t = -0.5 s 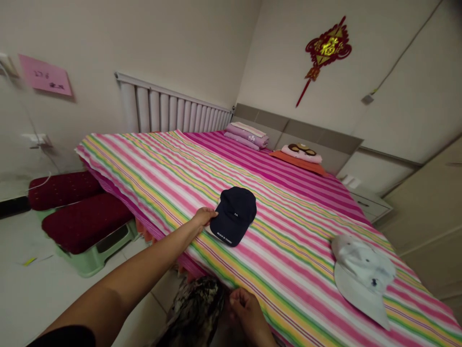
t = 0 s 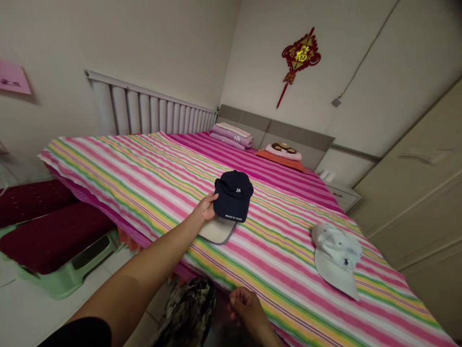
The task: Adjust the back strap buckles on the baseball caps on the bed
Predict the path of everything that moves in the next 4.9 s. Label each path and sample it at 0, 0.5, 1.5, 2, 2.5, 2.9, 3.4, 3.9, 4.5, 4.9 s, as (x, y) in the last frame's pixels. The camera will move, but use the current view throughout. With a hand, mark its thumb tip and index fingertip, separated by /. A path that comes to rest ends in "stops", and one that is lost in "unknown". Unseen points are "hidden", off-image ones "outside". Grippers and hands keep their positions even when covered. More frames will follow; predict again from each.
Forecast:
navy baseball cap: (234, 195) (255, 268) (274, 305) (265, 327) (251, 338) (241, 344) outside outside outside outside
left hand: (221, 196)/(223, 192) (230, 258)/(245, 235) (237, 262)/(251, 253) (246, 274)/(255, 270) (255, 270)/(255, 271) (265, 281)/(263, 280) (268, 285)/(266, 281) (266, 279)/(262, 281) (256, 275)/(255, 280) (257, 274)/(254, 280)
right hand: (228, 297)/(231, 301) (302, 265)/(282, 257) (328, 298)/(314, 288) (335, 345)/(323, 323) (328, 346)/(327, 344) (305, 300)/(289, 308) (267, 298)/(270, 282) (269, 290)/(267, 281) (282, 289)/(282, 310) (278, 291)/(284, 311)

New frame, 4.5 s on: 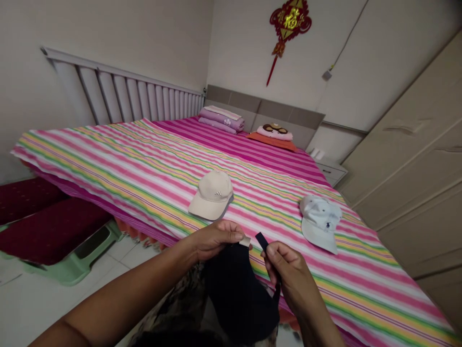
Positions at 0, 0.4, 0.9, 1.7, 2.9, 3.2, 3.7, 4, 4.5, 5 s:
navy baseball cap: (240, 294) (241, 298) (240, 297) (238, 295) (237, 300) (239, 303) (239, 303) (239, 303) (248, 307) (250, 309)
left hand: (243, 237)/(243, 242) (244, 236)/(242, 242) (244, 237)/(245, 241) (249, 242)/(246, 244) (249, 258)/(249, 241) (250, 258)/(252, 243) (252, 256)/(255, 242) (253, 258)/(256, 244) (260, 257)/(258, 244) (263, 243)/(262, 245)
right hand: (265, 245)/(267, 262) (262, 247)/(268, 261) (260, 248)/(264, 263) (257, 247)/(261, 260) (258, 251)/(261, 257) (256, 248)/(260, 255) (257, 252)/(261, 263) (260, 251)/(265, 256) (267, 247)/(274, 247) (260, 253)/(261, 242)

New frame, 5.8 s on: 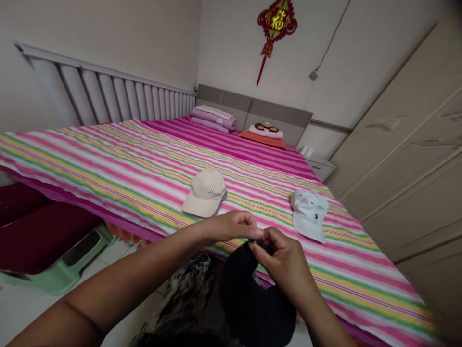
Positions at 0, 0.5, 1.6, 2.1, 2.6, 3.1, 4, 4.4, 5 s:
navy baseball cap: (254, 299) (237, 289) (239, 298) (240, 296) (244, 296) (243, 290) (236, 296) (238, 301) (238, 306)
left hand: (262, 231)/(255, 232) (255, 233)/(247, 235) (248, 236)/(245, 234) (248, 241)/(246, 234) (247, 250)/(251, 237) (246, 251)/(249, 236) (248, 244)/(242, 243) (244, 248)/(239, 245) (245, 249)/(238, 247)
right hand: (255, 244)/(260, 249) (265, 239)/(259, 255) (255, 239)/(259, 253) (254, 238)/(260, 252) (268, 229)/(268, 255) (248, 252)/(246, 229) (248, 255)/(244, 244) (250, 256)/(246, 251) (247, 262)/(242, 247)

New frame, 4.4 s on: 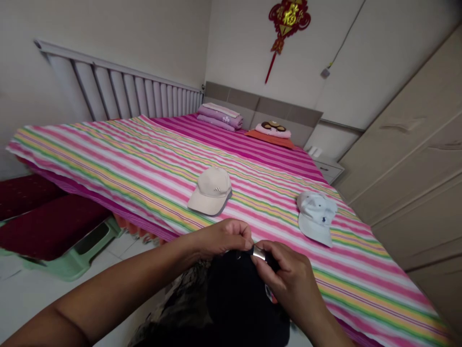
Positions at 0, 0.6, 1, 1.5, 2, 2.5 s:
left hand: (252, 247)/(246, 244) (253, 248)/(245, 245) (254, 241)/(247, 241) (256, 242)/(248, 239) (252, 245)/(247, 241) (250, 251)/(257, 239)
right hand: (257, 255)/(253, 250) (255, 260)/(249, 246) (256, 258)/(251, 252) (269, 245)/(261, 261) (285, 247)/(287, 267) (283, 251)/(288, 270)

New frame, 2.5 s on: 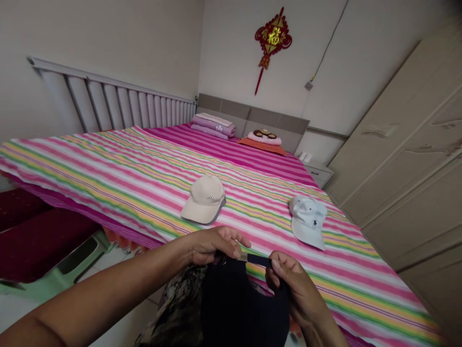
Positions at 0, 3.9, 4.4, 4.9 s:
navy baseball cap: (243, 304) hidden (233, 248) (248, 244)

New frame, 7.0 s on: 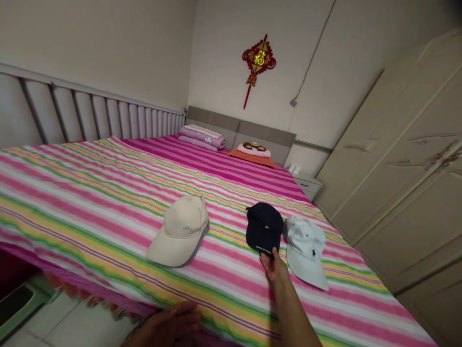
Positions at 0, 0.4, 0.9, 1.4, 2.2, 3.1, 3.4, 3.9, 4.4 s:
left hand: (178, 309)/(194, 304) (173, 305)/(189, 299) (169, 305)/(184, 297) (169, 305)/(185, 297) (166, 281)/(176, 278) (160, 259)/(157, 264) (159, 259)/(157, 264) (158, 259)/(156, 263) (166, 250)/(166, 249)
right hand: (271, 246)/(266, 249) (244, 265)/(248, 273) (265, 249)/(262, 259) (265, 254)/(262, 257) (224, 297)/(223, 304) (227, 326)/(222, 304) (209, 346)/(207, 325) (195, 339)/(186, 339) (187, 339)/(181, 342)

